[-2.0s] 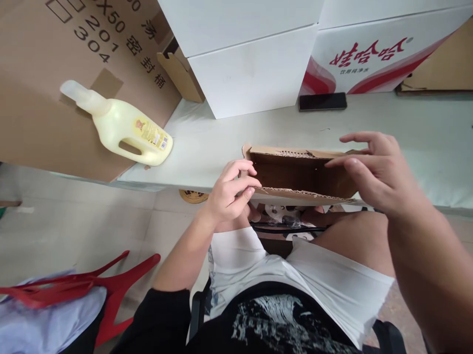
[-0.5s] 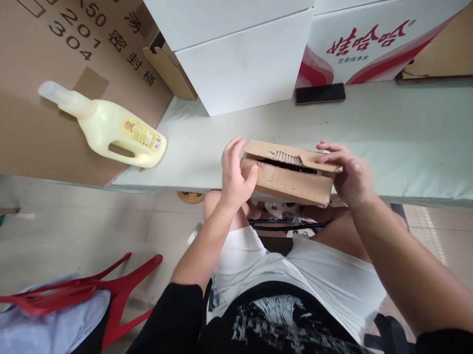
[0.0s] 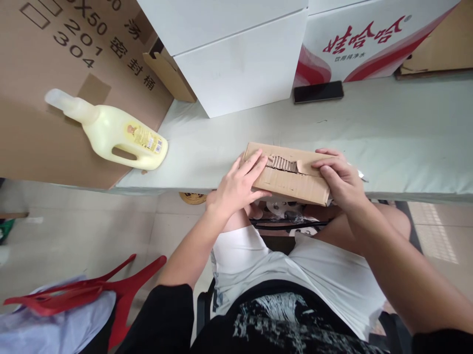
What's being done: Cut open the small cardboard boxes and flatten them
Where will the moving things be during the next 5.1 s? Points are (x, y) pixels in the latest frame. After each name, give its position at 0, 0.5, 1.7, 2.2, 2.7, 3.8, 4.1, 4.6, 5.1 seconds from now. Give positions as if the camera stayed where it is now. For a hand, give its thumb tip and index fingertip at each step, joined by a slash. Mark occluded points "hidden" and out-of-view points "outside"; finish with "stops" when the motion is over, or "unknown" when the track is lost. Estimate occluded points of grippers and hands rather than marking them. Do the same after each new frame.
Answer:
small cardboard box with torn flap: (287, 174) (253, 140) (279, 163) (283, 163) (283, 163) stops
white utility knife: (361, 175) (361, 175) (361, 175) (343, 162) (347, 158) (302, 189) (306, 188) stops
left hand: (271, 197)/(269, 158) (225, 155)/(234, 154) (274, 187)/(273, 178) (296, 191)/(276, 158) (287, 181)/(279, 157) (284, 183)/(274, 158) (287, 184)/(267, 155) stops
right hand: (320, 167)/(312, 164) (332, 177)/(328, 157) (295, 196)/(289, 181) (335, 172)/(340, 162) (339, 169)/(349, 166) (291, 175)/(284, 170) stops

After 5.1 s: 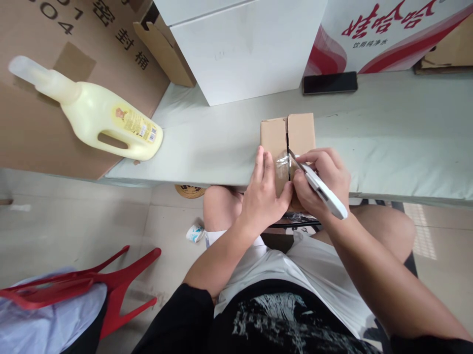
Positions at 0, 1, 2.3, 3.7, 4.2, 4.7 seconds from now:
white utility knife: (321, 188) (328, 188) (332, 192) (343, 194) (366, 195) (353, 159)
right hand: (298, 171)/(296, 166) (300, 173)/(300, 166) (299, 176)/(301, 173) (304, 180)/(303, 182) (316, 181)/(314, 184) (358, 164)/(362, 155)

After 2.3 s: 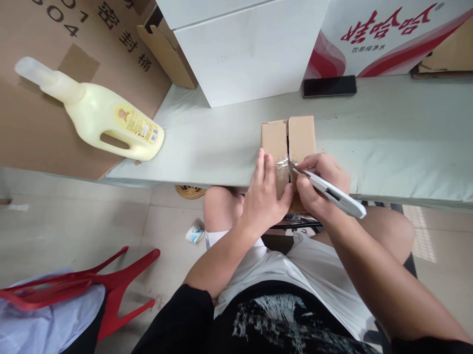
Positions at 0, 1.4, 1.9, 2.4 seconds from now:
white utility knife: (332, 193) (343, 195) (365, 196) (353, 160)
right hand: (300, 177)/(301, 174) (304, 180)/(303, 182) (316, 182)/(314, 185) (357, 165)/(361, 157)

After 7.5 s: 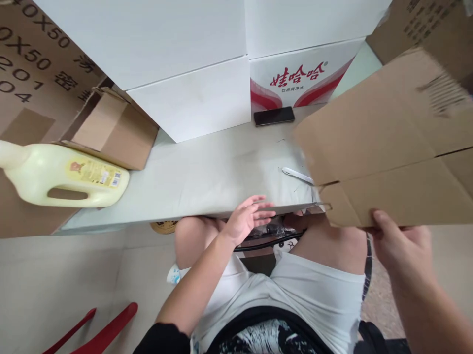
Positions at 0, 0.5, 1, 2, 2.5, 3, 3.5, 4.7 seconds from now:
small cardboard box with torn flap: (392, 148) (315, 103) stops
small taped cardboard box: (115, 128) (115, 128) (115, 128) (126, 133) (166, 173) (223, 174) (245, 170) (249, 177)
left hand: (262, 205)/(263, 199) (213, 220)/(219, 219) (210, 202)/(215, 203) (116, 146)/(122, 140) (187, 177)/(184, 176) (250, 214)/(255, 193) (223, 145)/(222, 127) (237, 152)/(239, 141)
right hand: (369, 209)/(372, 210) (366, 102)/(372, 106) (254, 181)/(251, 169) (235, 191)/(233, 180) (235, 191)/(234, 181) (254, 214)/(252, 188) (255, 204)/(260, 191) (258, 209)/(253, 197)

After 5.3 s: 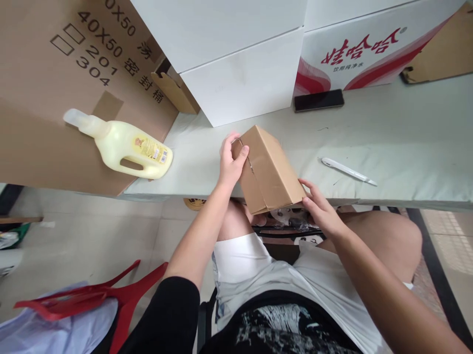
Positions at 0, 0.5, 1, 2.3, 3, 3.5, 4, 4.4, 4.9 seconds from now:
white utility knife: (347, 171) (347, 171) (347, 171) (342, 169) (401, 163) (322, 173) (318, 172) (327, 169) (320, 170)
small taped cardboard box: (268, 171) (284, 171) (292, 164) (288, 165) stops
left hand: (248, 144)/(240, 138) (250, 173)/(264, 177) (272, 182)/(272, 179) (289, 169)/(263, 144) (291, 168)/(264, 142) stops
right hand: (302, 197)/(297, 180) (306, 202)/(314, 175) (292, 204)/(286, 190) (348, 177)/(346, 171) (357, 142)/(363, 145) (288, 157)/(289, 155) (289, 161)/(291, 158) (301, 157)/(293, 154) (292, 162)/(292, 156)

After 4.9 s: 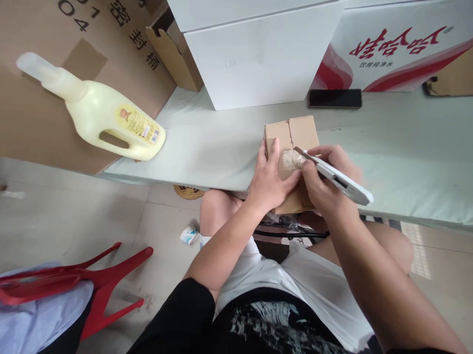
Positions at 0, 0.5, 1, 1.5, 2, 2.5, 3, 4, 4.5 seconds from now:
white utility knife: (337, 177) (332, 177) (331, 175) (332, 177) (335, 179) (333, 179) (333, 180) (337, 184) (343, 184)
left hand: (303, 171)/(277, 137) (287, 160)/(278, 139) stops
right hand: (307, 163)/(307, 157) (305, 163)/(304, 159) (305, 165)/(303, 160) (304, 166)/(303, 161) (306, 168)/(306, 163) (305, 169)/(303, 164) (305, 170)/(303, 165) (305, 172)/(305, 171) (308, 174)/(307, 174)

